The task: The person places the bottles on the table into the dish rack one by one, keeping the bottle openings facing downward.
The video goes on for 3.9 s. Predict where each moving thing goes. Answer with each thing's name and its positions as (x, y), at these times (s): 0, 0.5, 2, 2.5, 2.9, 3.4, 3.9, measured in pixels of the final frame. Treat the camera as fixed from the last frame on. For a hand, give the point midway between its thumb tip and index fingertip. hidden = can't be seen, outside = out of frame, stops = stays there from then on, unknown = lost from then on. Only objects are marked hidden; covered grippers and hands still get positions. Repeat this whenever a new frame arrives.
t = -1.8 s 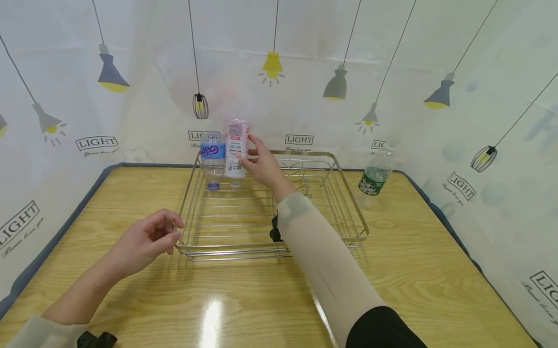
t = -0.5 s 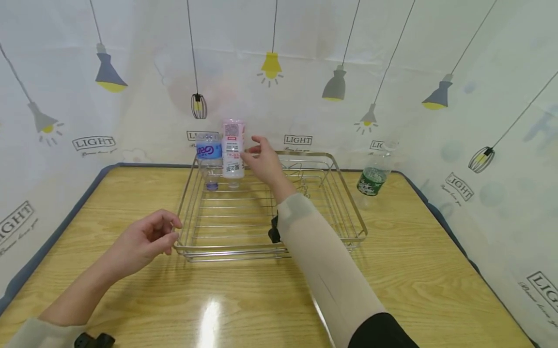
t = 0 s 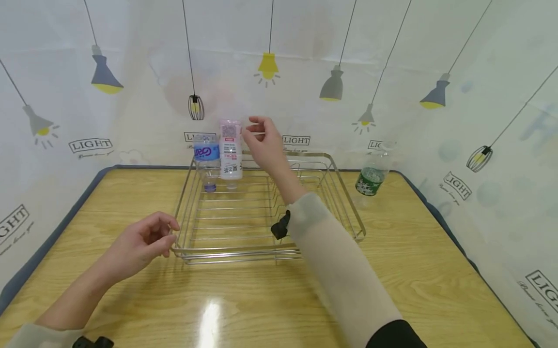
clear plastic bottle with green label: (371, 179) (371, 179) (371, 179) (370, 178) (370, 178) (382, 166) (362, 155)
left hand: (184, 230) (184, 229) (183, 227) (183, 227) (184, 226) (179, 221) (191, 207)
right hand: (248, 127) (288, 118) (390, 168) (376, 170) (371, 169) (382, 155) (364, 143)

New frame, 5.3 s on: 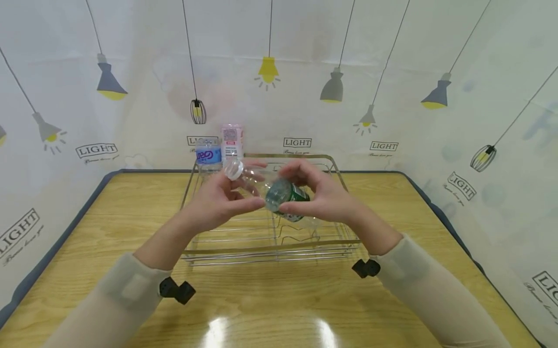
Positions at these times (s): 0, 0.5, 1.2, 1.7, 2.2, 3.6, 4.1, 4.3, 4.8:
clear plastic bottle with green label: (281, 196) (274, 193) (267, 184) (262, 195) (263, 195) (259, 174) (260, 177) (260, 177) (271, 167)
left hand: (267, 184) (250, 187) (224, 173) (245, 197) (255, 200) (255, 182) (257, 185) (255, 186) (211, 200)
right hand: (280, 191) (293, 184) (301, 182) (296, 186) (295, 182) (272, 168) (267, 168) (268, 168) (278, 159)

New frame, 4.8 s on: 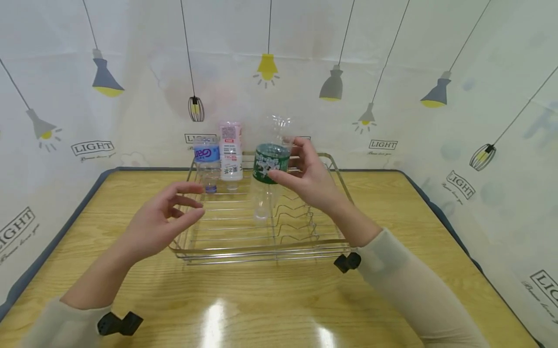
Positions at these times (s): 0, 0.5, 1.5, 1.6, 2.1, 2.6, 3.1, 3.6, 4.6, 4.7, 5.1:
clear plastic bottle with green label: (270, 165) (270, 160) (248, 128) (246, 127) (247, 131) (257, 140) (256, 148) stops
left hand: (209, 199) (184, 223) (184, 230) stops
right hand: (278, 158) (279, 149) (256, 120) (254, 119) (255, 121) (263, 131) (262, 139) (261, 139) (261, 145) stops

